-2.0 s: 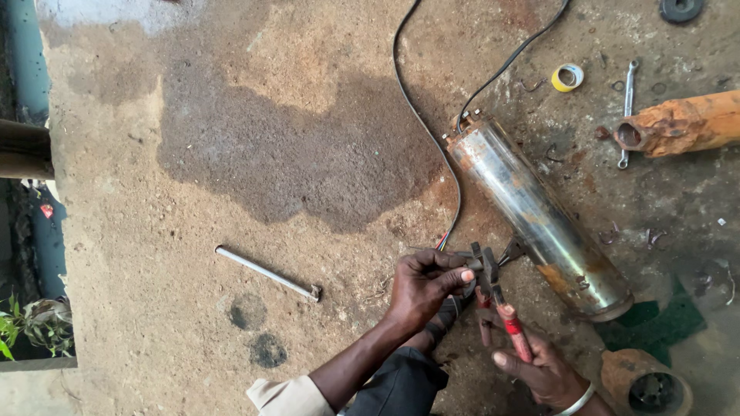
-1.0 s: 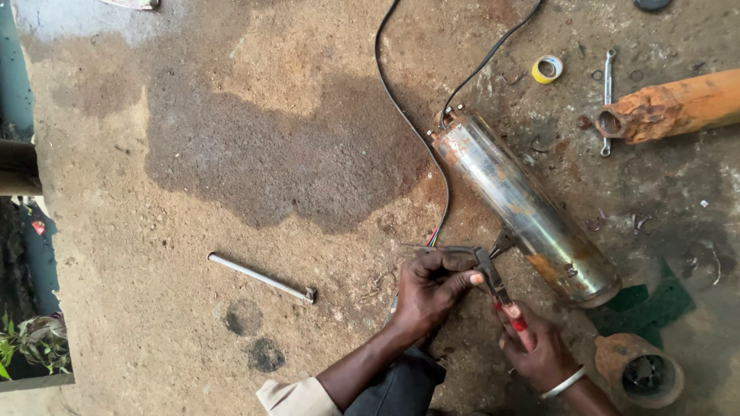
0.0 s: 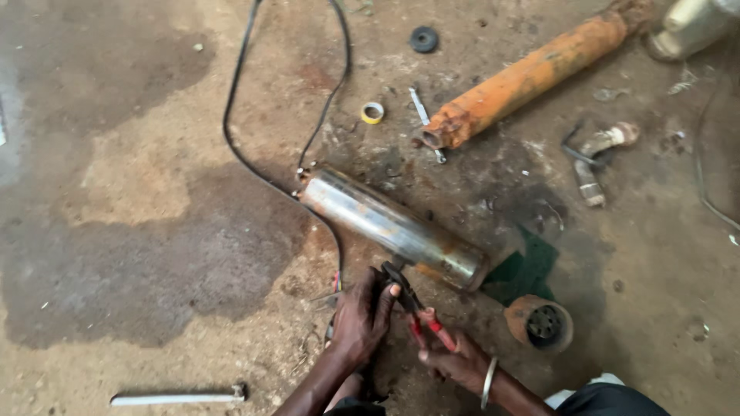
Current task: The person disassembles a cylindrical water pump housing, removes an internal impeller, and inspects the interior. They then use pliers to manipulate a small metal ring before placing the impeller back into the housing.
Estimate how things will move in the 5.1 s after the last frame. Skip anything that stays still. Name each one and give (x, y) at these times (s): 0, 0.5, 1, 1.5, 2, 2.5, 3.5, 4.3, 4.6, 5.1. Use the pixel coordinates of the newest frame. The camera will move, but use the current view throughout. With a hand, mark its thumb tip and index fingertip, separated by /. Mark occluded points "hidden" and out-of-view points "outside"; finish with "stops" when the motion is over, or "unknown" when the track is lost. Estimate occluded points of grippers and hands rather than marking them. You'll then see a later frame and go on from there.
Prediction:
red-handled pliers: (416, 310) (400, 338) (419, 311) (427, 327) (426, 311) (439, 312) (441, 313) (422, 347) (435, 338) (449, 331)
left hand: (391, 290)/(379, 292) (375, 287)/(412, 267) (406, 272)/(400, 272) (376, 277)/(375, 302) (398, 272)/(389, 269) (403, 274)/(398, 278) (407, 277)/(408, 289) (384, 291)/(393, 291) (383, 288)/(384, 289) (420, 305)/(435, 330)
right hand: (418, 351)/(418, 327) (400, 402)/(387, 347) (418, 351)/(437, 333) (438, 345)/(430, 332) (436, 345)/(438, 360) (446, 337)/(450, 318) (435, 366)/(435, 328) (438, 383)/(457, 381) (448, 369)/(442, 338) (435, 337)/(431, 307)

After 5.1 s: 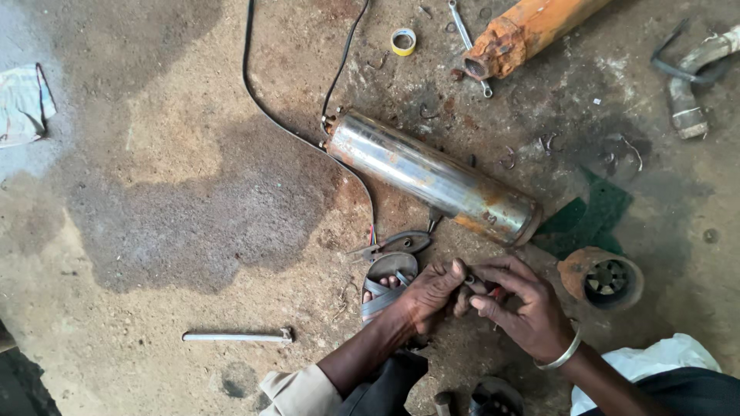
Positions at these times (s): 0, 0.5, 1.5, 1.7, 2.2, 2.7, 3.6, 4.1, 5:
red-handled pliers: (490, 292) (479, 309) stops
steel cylindrical pump motor: (434, 178) (434, 178) (403, 176) (398, 175) (396, 179) (395, 177) (407, 178) (398, 183) (437, 202)
left hand: (459, 264)/(475, 290) (416, 236)/(418, 237) (328, 175)/(334, 171) (323, 162)/(329, 159) (322, 157)/(330, 160) (355, 149)/(364, 156) (349, 152)/(345, 158) (358, 163)/(350, 173) (353, 236)/(355, 237)
right hand: (474, 300)/(471, 267) (491, 274)/(491, 263) (400, 210)/(407, 144) (390, 208)/(395, 141) (388, 211)/(392, 144) (386, 213)/(394, 147) (388, 208)/(393, 141) (380, 211)/(388, 142) (395, 213)/(390, 157)

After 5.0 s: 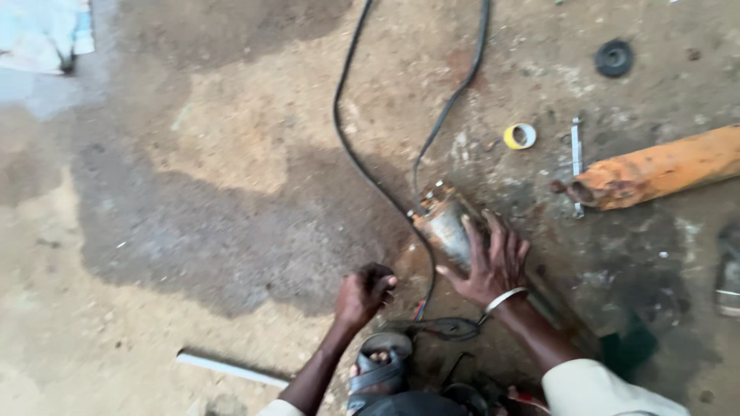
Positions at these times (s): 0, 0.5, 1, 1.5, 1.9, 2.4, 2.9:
small dark metal ring: hidden hidden (356, 298) (413, 305) (403, 308) (399, 304) (386, 298)
black power cable: (339, 98) (339, 98) (365, 92) (373, 45) (372, 21) (365, 7) (369, 5)
left hand: (389, 278)/(388, 278) (373, 301)/(373, 294) (346, 305)/(347, 293) (403, 304)/(403, 283) (388, 313)/(398, 301) (387, 310)/(393, 300) (372, 304)/(379, 290)
right hand: (445, 271)/(462, 219) (433, 290)/(430, 286) (449, 270)/(449, 257) (477, 318)/(457, 299) (492, 297)/(478, 278) (479, 301)/(459, 282) (483, 303)/(463, 288)

